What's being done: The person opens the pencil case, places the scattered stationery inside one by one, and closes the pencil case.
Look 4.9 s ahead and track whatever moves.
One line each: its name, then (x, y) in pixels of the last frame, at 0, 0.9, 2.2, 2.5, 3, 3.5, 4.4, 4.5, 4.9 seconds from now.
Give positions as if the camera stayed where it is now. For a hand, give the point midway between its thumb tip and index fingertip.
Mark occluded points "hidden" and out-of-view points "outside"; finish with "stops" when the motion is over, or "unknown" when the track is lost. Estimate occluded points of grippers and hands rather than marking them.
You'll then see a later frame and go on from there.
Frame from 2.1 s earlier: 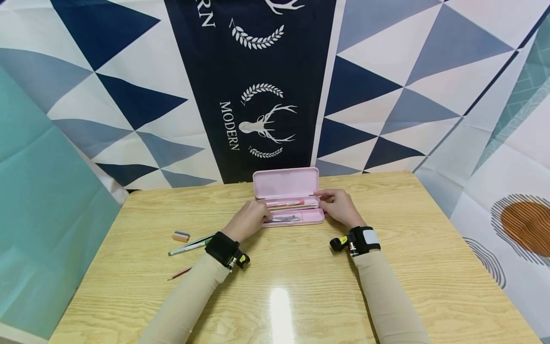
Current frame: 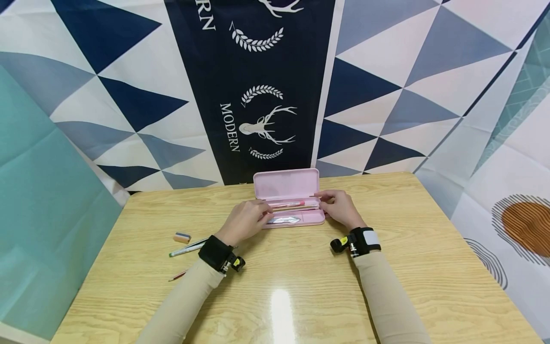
left hand: (281, 215) (264, 219) (239, 226) (233, 230) (220, 231) (210, 236) (208, 242) stops

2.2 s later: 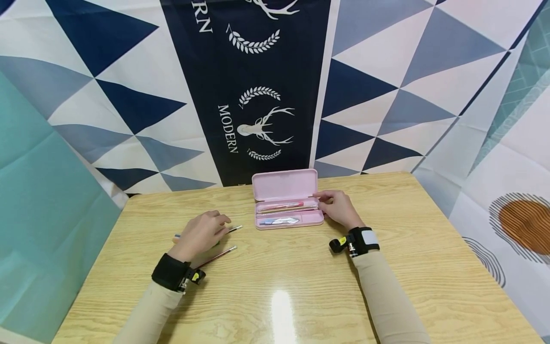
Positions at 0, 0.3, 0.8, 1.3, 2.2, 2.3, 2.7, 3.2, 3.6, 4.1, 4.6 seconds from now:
black pencil with white tip: (229, 230) (229, 230) (229, 230) (229, 230) (211, 238) (211, 237) (213, 237) (216, 239) stops
left hand: (238, 227) (232, 231) (219, 232) (209, 237) (207, 244) stops

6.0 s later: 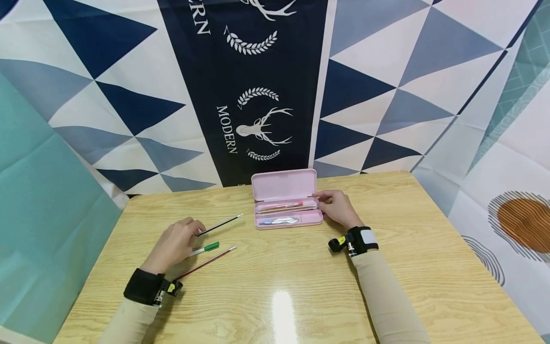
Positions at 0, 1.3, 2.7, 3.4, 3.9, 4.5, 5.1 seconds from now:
black pencil with white tip: (215, 227) (214, 221) (224, 217) (233, 213) (239, 211) (249, 209) (258, 206)
left hand: (208, 236) (208, 228) (220, 222) (230, 218) (236, 215) (244, 212) (253, 210)

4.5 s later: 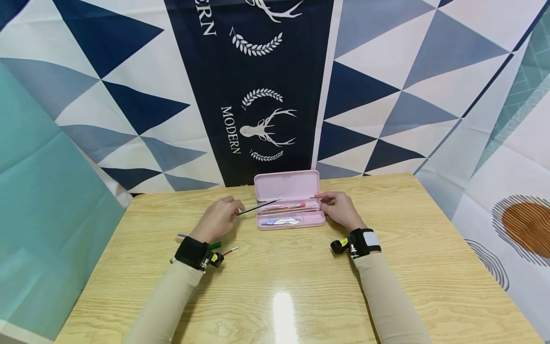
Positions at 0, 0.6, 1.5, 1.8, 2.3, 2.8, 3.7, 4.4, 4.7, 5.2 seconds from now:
black pencil with white tip: (252, 209) (261, 206) (273, 205) (278, 204) (284, 204) (286, 206) (287, 209) stops
left hand: (247, 213) (256, 210) (269, 208) (274, 209) (280, 208) (282, 208) (283, 210) stops

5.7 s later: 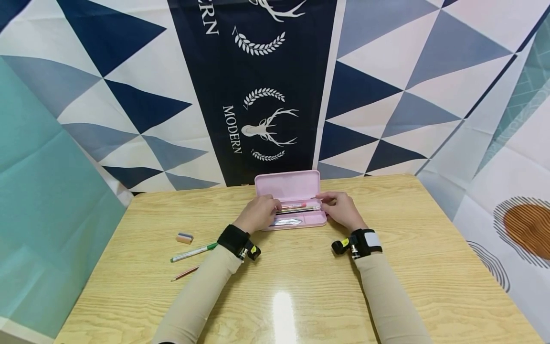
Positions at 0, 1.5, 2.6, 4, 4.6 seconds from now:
left hand: (286, 212) (279, 207) (254, 209) (219, 224) (209, 226)

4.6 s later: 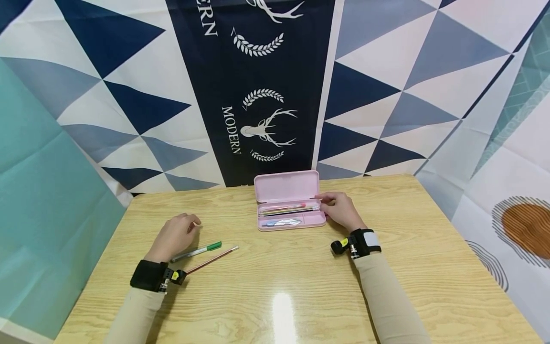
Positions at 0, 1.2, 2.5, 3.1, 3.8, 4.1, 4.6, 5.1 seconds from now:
orange and blue eraser: hidden (184, 238) (184, 239) (182, 231) (185, 227) (190, 225) (198, 224) (205, 224)
left hand: (208, 227) (195, 239) (196, 239) (194, 232) (196, 228) (202, 226) (211, 225) (218, 224)

